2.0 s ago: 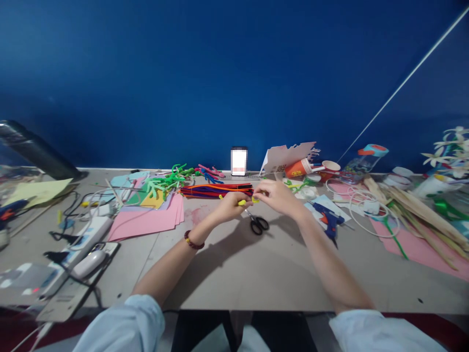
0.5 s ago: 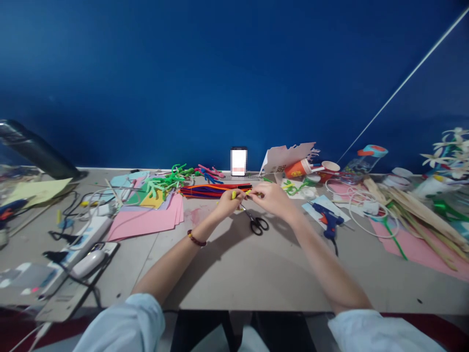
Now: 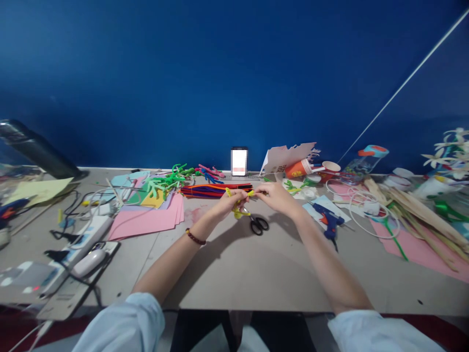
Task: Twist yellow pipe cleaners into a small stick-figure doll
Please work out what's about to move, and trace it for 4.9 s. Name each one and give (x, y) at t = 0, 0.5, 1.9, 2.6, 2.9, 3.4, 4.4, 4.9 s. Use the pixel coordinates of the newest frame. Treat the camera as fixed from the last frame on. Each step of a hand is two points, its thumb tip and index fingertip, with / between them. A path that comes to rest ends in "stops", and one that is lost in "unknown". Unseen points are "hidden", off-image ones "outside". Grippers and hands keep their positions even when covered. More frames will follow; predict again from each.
yellow pipe cleaner stick figure: (239, 203) (241, 201) (241, 202) (243, 207) (244, 202) (238, 201) (240, 213) (239, 214)
left hand: (248, 194)/(247, 202) (251, 203)/(249, 208) (251, 199)/(250, 204) (253, 200)/(250, 207) (250, 203)/(250, 208) (246, 191)/(246, 197) (259, 205)/(244, 211) (257, 203)/(243, 216)
right hand: (256, 193)/(252, 198) (255, 195)/(253, 200) (257, 196)/(255, 200) (257, 194)/(255, 197) (260, 193)/(259, 196) (255, 192)/(254, 197) (247, 197)/(241, 197) (244, 197)/(240, 196)

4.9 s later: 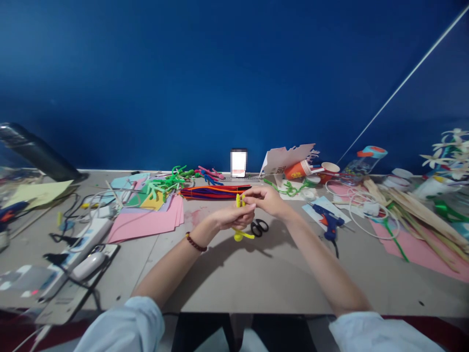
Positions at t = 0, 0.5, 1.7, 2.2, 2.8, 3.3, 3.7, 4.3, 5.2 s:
yellow pipe cleaner stick figure: (239, 216) (240, 199) (241, 197) (245, 201) (240, 205) (246, 233) (245, 219) (247, 199) (246, 199)
left hand: (257, 205)/(243, 218) (252, 192)/(248, 195) (248, 190)/(238, 176) (246, 193)/(245, 190) (249, 191)/(249, 195) (254, 212)/(254, 220) (257, 204)/(256, 208) (250, 192)/(250, 197) (247, 191)/(251, 191)
right hand: (244, 199)/(240, 197) (250, 189)/(247, 191) (252, 187)/(249, 187) (250, 188)/(248, 188) (250, 189)/(244, 188) (255, 207)/(251, 207) (251, 194)/(250, 196) (251, 187)/(248, 187) (252, 184)/(252, 185)

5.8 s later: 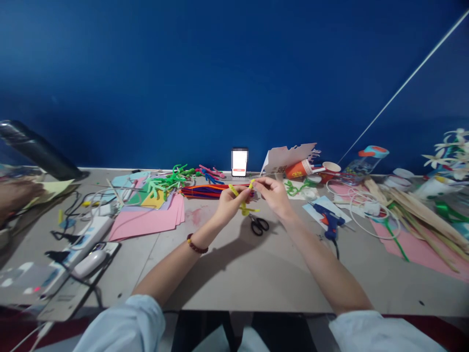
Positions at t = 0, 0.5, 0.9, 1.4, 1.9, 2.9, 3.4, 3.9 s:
yellow pipe cleaner stick figure: (243, 199) (247, 212) (247, 198) (246, 199) (248, 206) (248, 207) (248, 206) (251, 215)
left hand: (253, 189)/(252, 195) (252, 197)/(250, 206) (253, 191)/(249, 184) (246, 192)/(247, 191) (253, 193)/(253, 196) (253, 192)/(252, 196) (254, 193)/(252, 198) (256, 198)/(255, 204)

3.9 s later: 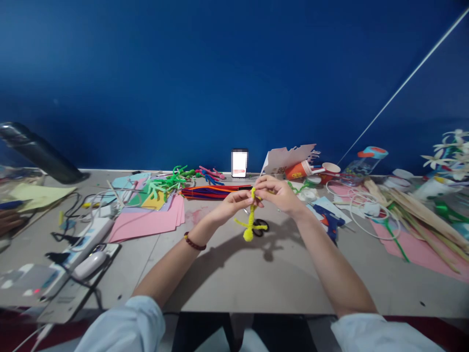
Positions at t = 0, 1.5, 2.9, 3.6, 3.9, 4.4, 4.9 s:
yellow pipe cleaner stick figure: (251, 216) (253, 224) (251, 218) (247, 200) (243, 201) (248, 215) (249, 198)
left hand: (256, 199)/(255, 205) (262, 215)/(261, 216) (255, 204)/(256, 215) (255, 195)/(254, 192) (252, 192)/(251, 198) (254, 199)/(254, 207) (250, 192)/(242, 183)
right hand: (255, 192)/(253, 193) (262, 207)/(260, 207) (254, 197)/(253, 200) (252, 184)/(253, 187) (251, 190)/(249, 189) (253, 197)/(251, 198) (251, 185)/(252, 186)

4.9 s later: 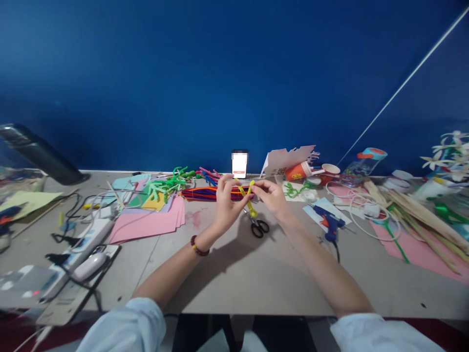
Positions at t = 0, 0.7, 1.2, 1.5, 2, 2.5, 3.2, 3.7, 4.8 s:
yellow pipe cleaner stick figure: (248, 199) (252, 208) (252, 215) (253, 227) (250, 237) (244, 229) (242, 212) (251, 198) (252, 195)
left hand: (250, 194)/(242, 185) (255, 197)/(255, 201) (257, 204)/(258, 208) (257, 211)/(260, 216) (255, 219)/(255, 226) (251, 213)/(249, 218) (245, 190)/(250, 194) (254, 195)/(252, 197) (258, 203)/(254, 187)
right hand: (251, 186)/(252, 187) (253, 194)/(250, 194) (257, 196)/(254, 196) (260, 204)/(257, 205) (259, 211)/(258, 211) (254, 199)/(251, 200) (255, 190)/(255, 193) (255, 185)/(254, 190) (255, 182)/(257, 188)

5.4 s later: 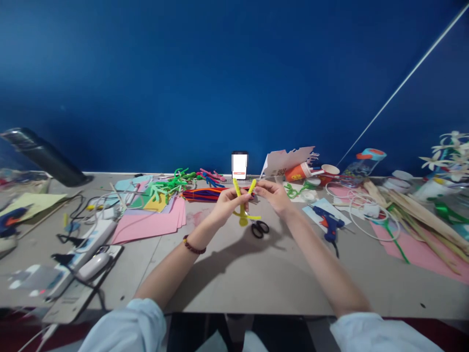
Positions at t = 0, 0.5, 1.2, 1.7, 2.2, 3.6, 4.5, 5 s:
yellow pipe cleaner stick figure: (243, 203) (243, 215) (244, 199) (247, 206) (249, 206) (249, 221) (247, 225) (245, 224)
left hand: (252, 196)/(250, 200) (251, 199)/(251, 208) (249, 195)/(249, 192) (251, 198)/(250, 203) (254, 197)/(252, 197) (258, 211)/(255, 211) (254, 214)/(254, 214) (252, 211)/(252, 212)
right hand: (253, 188)/(251, 190) (252, 194)/(250, 197) (251, 185)/(251, 188) (254, 191)/(249, 191) (251, 189)/(252, 192) (257, 201)/(254, 202) (256, 205)/(255, 203) (253, 201)/(251, 200)

